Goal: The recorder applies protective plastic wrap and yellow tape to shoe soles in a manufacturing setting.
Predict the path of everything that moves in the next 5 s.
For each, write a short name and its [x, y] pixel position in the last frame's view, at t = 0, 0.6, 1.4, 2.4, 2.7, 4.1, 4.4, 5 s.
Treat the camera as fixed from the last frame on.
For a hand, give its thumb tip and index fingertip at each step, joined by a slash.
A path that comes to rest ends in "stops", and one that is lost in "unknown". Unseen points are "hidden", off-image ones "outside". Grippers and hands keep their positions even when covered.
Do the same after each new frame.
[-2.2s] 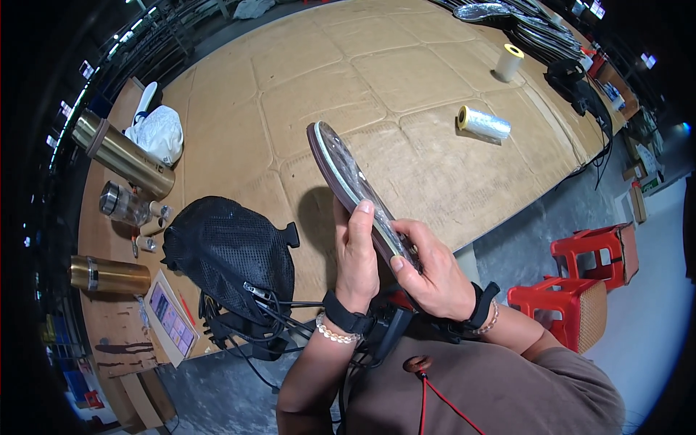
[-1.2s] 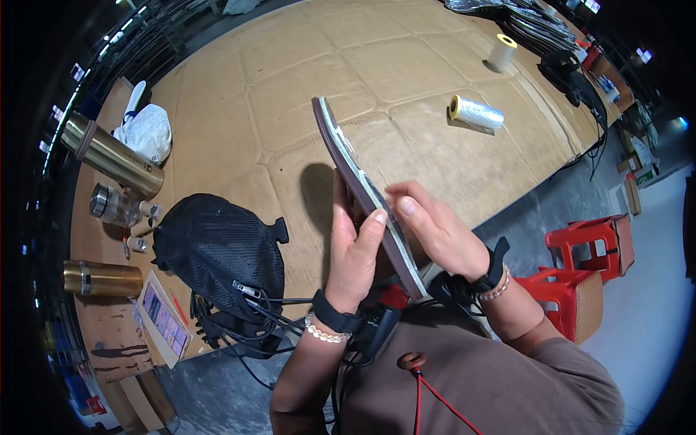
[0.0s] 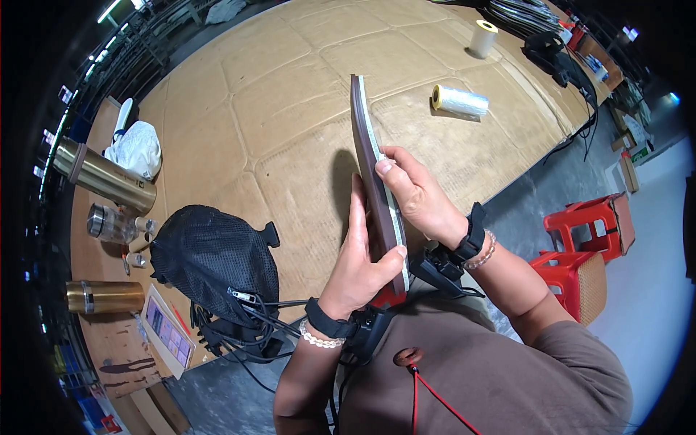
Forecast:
plastic-wrapped pair of brown shoe soles: [376, 183] [380, 173] [357, 209] [354, 215] [382, 204] [387, 205] [386, 201] [391, 209]
left hand: [401, 250]/[357, 177] [404, 277]/[362, 180] [349, 205]/[294, 132] [277, 200]/[309, 147] [314, 210]/[300, 167] [374, 258]/[347, 199] [337, 231]/[310, 192] [343, 235]/[329, 216]
right hand: [376, 162]/[374, 153] [379, 141]/[369, 149] [367, 240]/[373, 174] [388, 264]/[396, 164] [403, 234]/[378, 168] [421, 240]/[431, 178] [391, 261]/[390, 199] [446, 222]/[457, 162]

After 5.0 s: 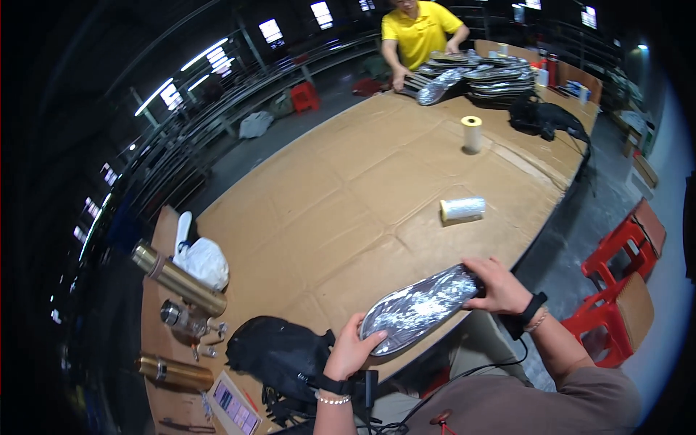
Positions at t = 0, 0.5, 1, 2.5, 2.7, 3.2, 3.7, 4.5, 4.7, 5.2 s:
plastic-wrapped pair of brown shoe soles: [421, 308] [385, 242] [346, 225] [399, 135] [415, 123] [426, 118] stops
left hand: [386, 332]/[375, 319] [323, 234]/[333, 234] [309, 240]/[313, 240] [315, 242]/[315, 235] [318, 241]/[316, 233] [312, 246]/[309, 239] [320, 246]/[317, 238] [376, 289]/[372, 278] [380, 292]/[373, 282] [382, 291]/[372, 277]
right hand: [467, 309]/[467, 259] [456, 225]/[442, 229] [392, 204]/[388, 214] [417, 141]/[412, 149] [427, 126]/[423, 135] [414, 129]/[418, 139] [380, 163]/[375, 168] [369, 253]/[364, 251] [367, 256]/[362, 255] [369, 260]/[365, 260]

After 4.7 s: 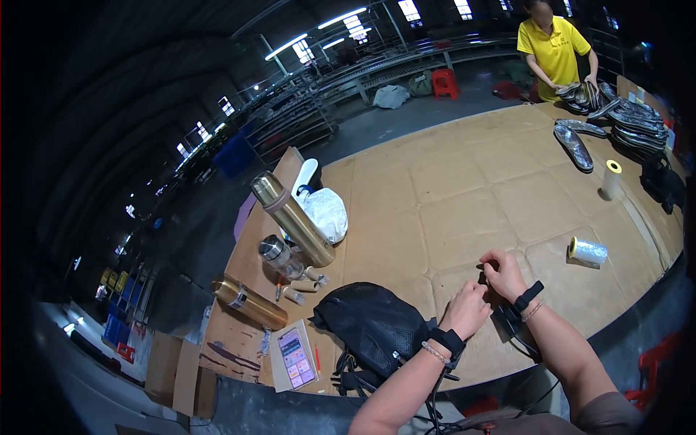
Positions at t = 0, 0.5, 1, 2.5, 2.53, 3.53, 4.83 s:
left hand: [486, 304]/[484, 291] [489, 302]/[485, 286] [489, 284]/[489, 281] [524, 301]/[523, 295] [525, 305]/[524, 299] [508, 299]/[502, 283] [475, 268]/[463, 259]
right hand: [488, 264]/[483, 261] [489, 268]/[485, 268] [488, 251]/[482, 251] [487, 256]/[485, 260] [487, 256]/[484, 260] [477, 250]/[475, 255] [464, 260]/[458, 250]

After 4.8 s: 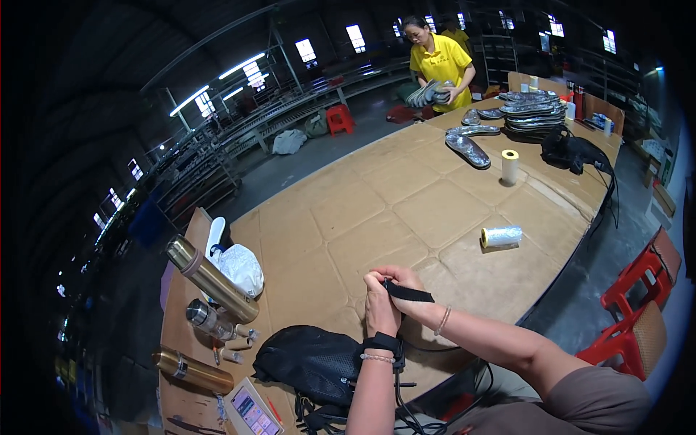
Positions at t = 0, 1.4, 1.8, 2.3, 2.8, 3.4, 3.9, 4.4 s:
left hand: [393, 285]/[379, 279] [387, 285]/[392, 281] [397, 287]/[382, 280] [406, 288]/[394, 281] [402, 286]/[391, 281] [414, 291]/[403, 279] [430, 297]/[414, 290] [443, 317]/[449, 302]
right hand: [380, 280]/[372, 273] [379, 307]/[387, 263] [397, 305]/[397, 268] [411, 292]/[399, 274] [394, 270]/[376, 243] [392, 213]/[394, 223] [376, 269]/[372, 266] [392, 282]/[393, 279]

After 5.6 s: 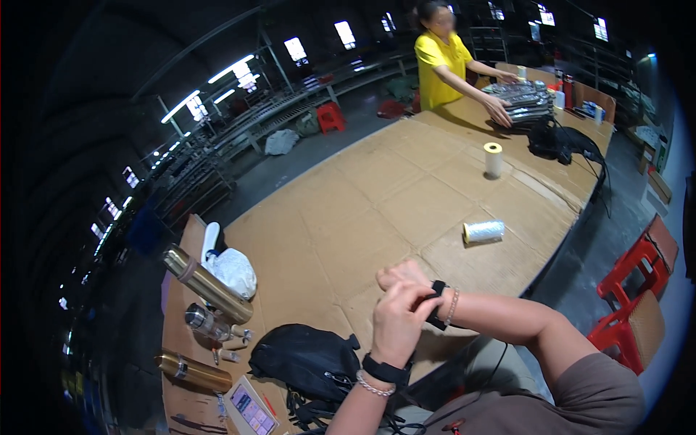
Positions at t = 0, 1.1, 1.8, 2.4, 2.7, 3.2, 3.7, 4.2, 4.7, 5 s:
left hand: [436, 299]/[428, 291] outside outside [371, 335]/[379, 337] [297, 323]/[302, 327] [287, 300]/[290, 296] [280, 326]/[283, 318] [349, 343]/[338, 324] [370, 360]/[354, 340] [367, 359]/[354, 346]
right hand: [382, 288]/[389, 287] [431, 289]/[436, 282] [434, 287]/[434, 289] [428, 289]/[428, 292] [437, 292]/[439, 288] [449, 305]/[451, 291] [453, 312]/[452, 294] [453, 316]/[452, 298] [456, 324]/[461, 311] [454, 330]/[460, 318]

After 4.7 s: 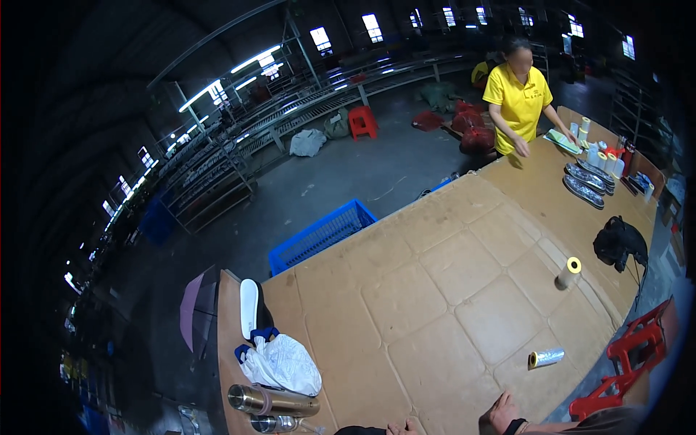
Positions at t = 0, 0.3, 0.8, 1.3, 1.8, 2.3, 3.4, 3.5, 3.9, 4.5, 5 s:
left hand: outside/[413, 426] outside/[412, 429] [437, 415]/[435, 394] outside outside outside outside outside outside [452, 407]/[458, 401] [440, 405]/[445, 398]
right hand: [497, 411]/[503, 399] [495, 415]/[501, 404] [476, 398]/[479, 397] [478, 422]/[476, 413] [461, 431]/[459, 422] outside/[465, 431] outside outside outside outside outside

